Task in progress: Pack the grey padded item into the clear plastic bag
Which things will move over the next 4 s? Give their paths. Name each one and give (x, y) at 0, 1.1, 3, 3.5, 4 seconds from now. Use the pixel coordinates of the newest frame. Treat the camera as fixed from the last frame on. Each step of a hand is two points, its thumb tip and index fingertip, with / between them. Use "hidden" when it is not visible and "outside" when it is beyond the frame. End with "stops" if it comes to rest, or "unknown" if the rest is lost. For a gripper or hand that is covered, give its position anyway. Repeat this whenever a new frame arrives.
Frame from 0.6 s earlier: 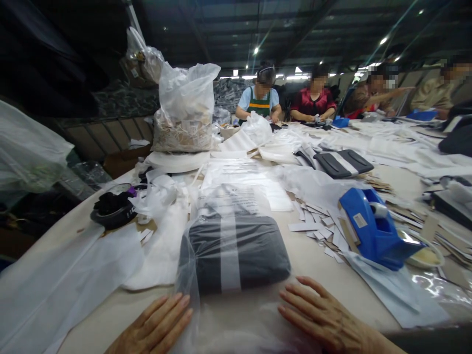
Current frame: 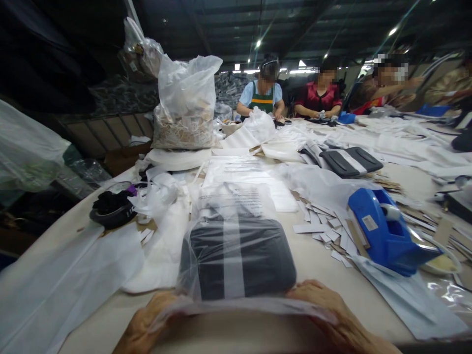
clear plastic bag: (237, 256) (234, 244) (228, 232) (234, 247) (237, 247)
left hand: (173, 316)/(188, 307) (210, 261)/(217, 242) unknown
right hand: (310, 315)/(290, 311) (292, 257)/(288, 271) (440, 287)/(440, 302) (282, 268)/(286, 278) (277, 232)/(286, 232)

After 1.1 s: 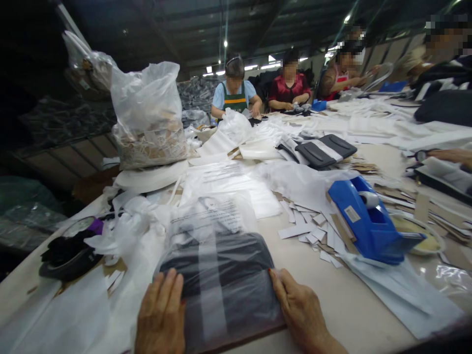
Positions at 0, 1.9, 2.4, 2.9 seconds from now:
clear plastic bag: (215, 267) (210, 252) (216, 270) (221, 268)
right hand: (274, 275)/(275, 288) (425, 274)/(428, 288) (259, 297)/(266, 309) (256, 247)/(265, 245)

